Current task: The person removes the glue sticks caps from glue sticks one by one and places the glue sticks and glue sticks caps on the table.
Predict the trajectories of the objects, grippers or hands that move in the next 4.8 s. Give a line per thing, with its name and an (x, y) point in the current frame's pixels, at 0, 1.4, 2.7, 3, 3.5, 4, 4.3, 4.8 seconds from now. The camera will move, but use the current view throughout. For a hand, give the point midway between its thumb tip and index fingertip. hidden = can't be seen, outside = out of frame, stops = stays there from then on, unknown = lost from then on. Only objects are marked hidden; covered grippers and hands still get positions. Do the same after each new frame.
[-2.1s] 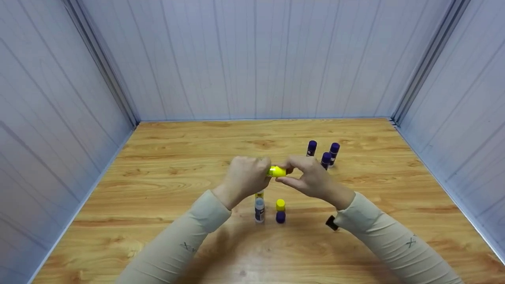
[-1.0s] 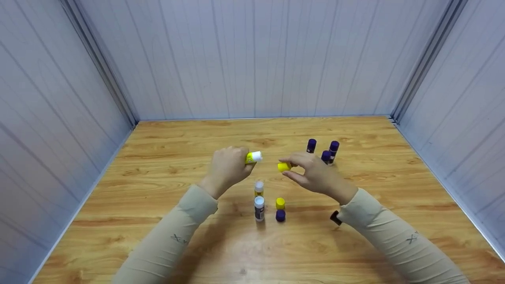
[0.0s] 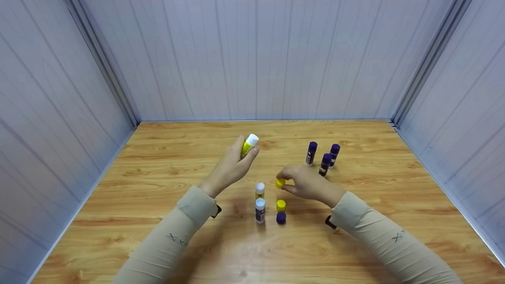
yellow glue stick: (249, 146) (253, 154) (260, 178) stops
yellow glue stick cap: (280, 182) (279, 194) stops
left hand: (253, 148) (257, 153) (260, 179) (259, 182) stops
right hand: (276, 182) (276, 193) (277, 195) (277, 194) (275, 192) (275, 191) (282, 181) (306, 157)

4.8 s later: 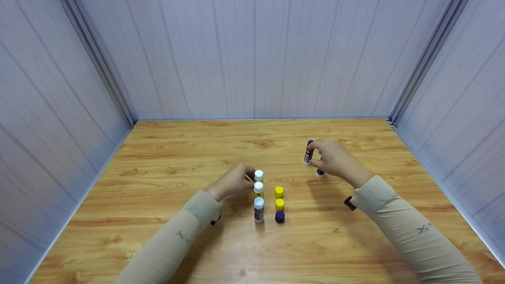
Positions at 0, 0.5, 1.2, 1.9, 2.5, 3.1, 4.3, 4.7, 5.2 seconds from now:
purple glue stick: (320, 171) (320, 171) (322, 169) (317, 169) (295, 152) (277, 154) (274, 160) (272, 161) (269, 163)
purple glue stick cap: (325, 157) (325, 157) (325, 158) (322, 160) (308, 150) (295, 152) (285, 160) (282, 162) (279, 163)
left hand: (257, 183) (257, 183) (257, 183) (254, 180) (248, 151) (266, 152) (264, 158) (260, 158) (255, 160)
right hand: (305, 156) (317, 155) (319, 160) (316, 164) (298, 150) (283, 152) (272, 159) (271, 163) (273, 163)

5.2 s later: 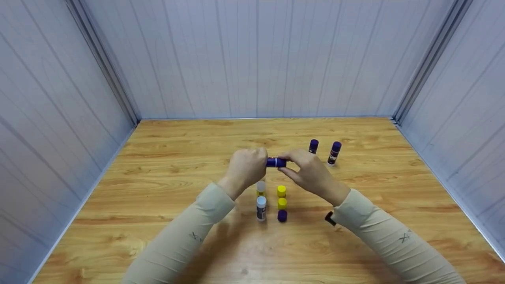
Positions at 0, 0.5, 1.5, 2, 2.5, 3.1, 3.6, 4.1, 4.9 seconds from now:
purple glue stick: (271, 162) (271, 165) (271, 166) (272, 167) (271, 168) (249, 157) (250, 155) (246, 144) (248, 139)
purple glue stick cap: (282, 163) (282, 166) (282, 167) (283, 168) (282, 169) (300, 161) (294, 159) (287, 165) (281, 175)
left hand: (258, 159) (257, 163) (259, 165) (260, 167) (258, 170) (237, 161) (246, 160) (254, 150) (251, 143)
right hand: (276, 162) (275, 168) (277, 168) (278, 170) (279, 171) (296, 162) (290, 157) (284, 166) (278, 176)

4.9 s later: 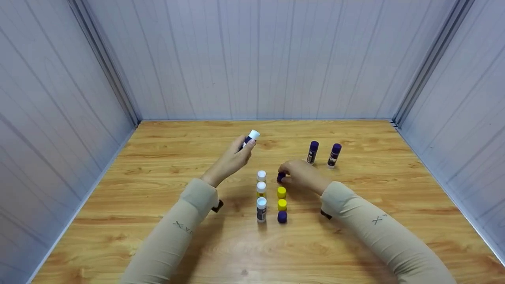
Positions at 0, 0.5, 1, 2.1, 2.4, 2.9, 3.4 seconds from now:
purple glue stick: (249, 140) (251, 140) (256, 140) (262, 165) stops
left hand: (251, 144) (251, 143) (257, 141) (262, 166) stops

